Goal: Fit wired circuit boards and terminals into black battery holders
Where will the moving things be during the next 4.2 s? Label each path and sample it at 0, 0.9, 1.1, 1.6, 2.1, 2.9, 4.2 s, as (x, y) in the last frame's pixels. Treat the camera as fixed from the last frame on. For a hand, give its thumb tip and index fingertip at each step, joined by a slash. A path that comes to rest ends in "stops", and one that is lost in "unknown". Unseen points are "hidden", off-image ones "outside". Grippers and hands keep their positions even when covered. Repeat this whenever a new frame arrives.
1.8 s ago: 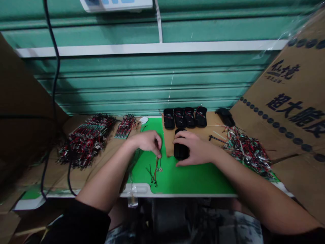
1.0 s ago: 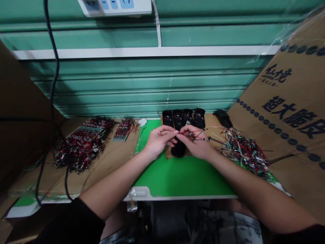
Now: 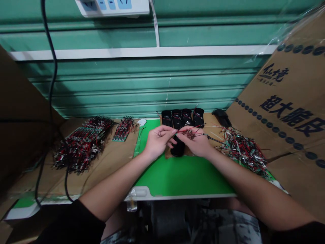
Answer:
small circuit board with red and black wires: (178, 132) (179, 136) (179, 138) (180, 137) (180, 141) (183, 136) (180, 139)
small circuit board with red and black wires: (177, 132) (177, 136) (177, 138) (178, 138) (174, 132) (162, 153) (164, 158)
left hand: (179, 130)/(174, 132) (178, 137)/(176, 138) (178, 139)/(176, 139) (177, 139)/(177, 142) (176, 133)/(175, 135) (162, 152)/(160, 153) (178, 136)/(174, 137)
right hand: (176, 135)/(177, 134) (180, 136)/(180, 138) (179, 138)/(181, 138) (181, 138)/(182, 141) (180, 140)/(181, 142) (185, 136)/(185, 137) (181, 142)/(183, 141)

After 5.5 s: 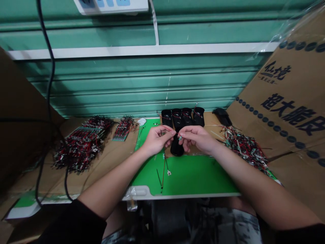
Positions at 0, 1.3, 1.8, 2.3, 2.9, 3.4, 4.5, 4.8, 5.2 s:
black battery holder: (177, 144) (171, 136) (172, 139) (172, 139) (172, 139) (173, 139) (174, 140) (168, 135) (168, 135)
small circuit board with red and black wires: (180, 138) (181, 129) (178, 134) (178, 135) (178, 135) (178, 136) (178, 136) (171, 133) (173, 134)
left hand: (178, 132)/(174, 133) (177, 138)/(174, 131) (179, 135)/(176, 131) (179, 135)/(177, 130) (179, 135)/(177, 130) (179, 134)/(176, 129) (178, 135)/(175, 132) (171, 129)/(168, 129) (175, 131)/(171, 129)
right hand: (179, 135)/(180, 137) (179, 132)/(180, 126) (178, 137)/(176, 130) (177, 138)/(176, 131) (177, 138)/(175, 131) (176, 135)/(180, 134) (176, 136)/(179, 141) (180, 148)/(176, 135) (185, 131)/(185, 130)

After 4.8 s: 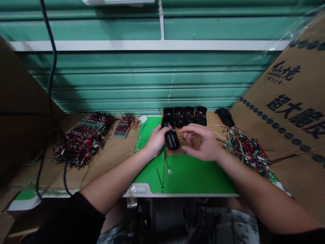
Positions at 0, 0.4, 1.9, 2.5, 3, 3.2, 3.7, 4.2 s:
black battery holder: (170, 134) (171, 133) (183, 145) (180, 145) (177, 141) (177, 139) (179, 131) (174, 130)
small circuit board with red and black wires: (173, 131) (176, 132) (185, 136) (184, 135) (179, 136) (179, 133) (180, 127) (176, 126)
left hand: (173, 127)/(170, 128) (177, 130)/(173, 127) (184, 136)/(186, 135) (182, 136)/(181, 138) (179, 134)/(181, 133) (179, 129)/(178, 126) (185, 143)/(176, 127) (177, 141)/(172, 130)
right hand: (182, 146)/(179, 133) (188, 130)/(188, 129) (184, 129)/(183, 129) (185, 130)/(184, 132) (179, 144)/(177, 133) (178, 163)/(176, 130) (180, 147)/(181, 124) (175, 149)/(177, 121)

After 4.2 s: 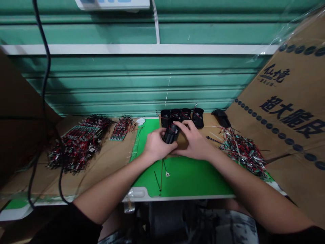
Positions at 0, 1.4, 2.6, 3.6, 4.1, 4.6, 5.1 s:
black battery holder: (171, 133) (155, 122) stops
black battery holder: (221, 118) (216, 102) (175, 144) (179, 146) stops
small circuit board with red and black wires: (173, 129) (156, 120) stops
small circuit board with red and black wires: (162, 161) (162, 161) (162, 161) (176, 151) (176, 139) (176, 141) (176, 135)
left hand: (174, 143)/(169, 132) (159, 132)/(153, 123) (164, 140)/(157, 142) (175, 153)/(173, 149) (177, 139)/(174, 137) (177, 139)/(176, 138) (175, 134)/(173, 134)
right hand: (173, 151)/(174, 124) (214, 113)/(213, 108) (184, 148)/(183, 148) (177, 145)/(176, 148) (175, 145)/(177, 146) (179, 144)/(181, 145) (182, 132)/(187, 122)

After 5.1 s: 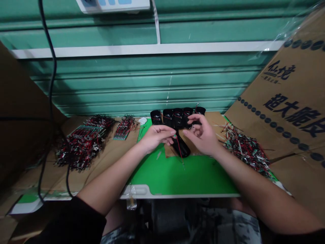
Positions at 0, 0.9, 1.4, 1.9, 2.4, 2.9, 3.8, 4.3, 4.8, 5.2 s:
black battery holder: (179, 143) (179, 143) (179, 143) (178, 142) (172, 143) (172, 139) stops
left hand: (176, 133)/(175, 133) (179, 136)/(178, 136) (179, 135)/(175, 128) (173, 130)/(163, 135) (168, 137)/(165, 136) (172, 130)/(172, 132) (179, 135)/(176, 135) stops
right hand: (183, 131)/(188, 121) (183, 129)/(185, 130) (178, 137)/(176, 133) (180, 131)/(181, 128) (177, 138)/(178, 135) stops

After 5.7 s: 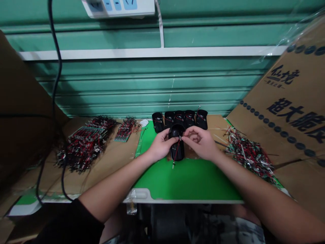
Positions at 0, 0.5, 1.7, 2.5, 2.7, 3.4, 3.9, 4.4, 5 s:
black battery holder: (177, 143) (178, 144) (173, 141) (184, 151) (183, 152) (180, 151) (181, 153) (181, 152) (180, 147)
small circuit board with red and black wires: (180, 138) (181, 139) (175, 137) (186, 141) (185, 141) (184, 142) (185, 143) (185, 143) (181, 140)
left hand: (181, 139)/(179, 134) (182, 140)/(180, 134) (176, 133)/(173, 133) (190, 149)/(187, 147) (190, 148)/(188, 145) (185, 142)/(184, 146) (187, 144)/(187, 145) (187, 144)/(186, 145) (182, 139)/(183, 138)
right hand: (182, 138)/(184, 137) (179, 140)/(184, 145) (186, 135)/(186, 134) (187, 132)/(187, 133) (186, 132)/(186, 134) (183, 135)/(187, 135) (184, 133)/(189, 132) (184, 134)/(188, 133) (183, 140)/(182, 137)

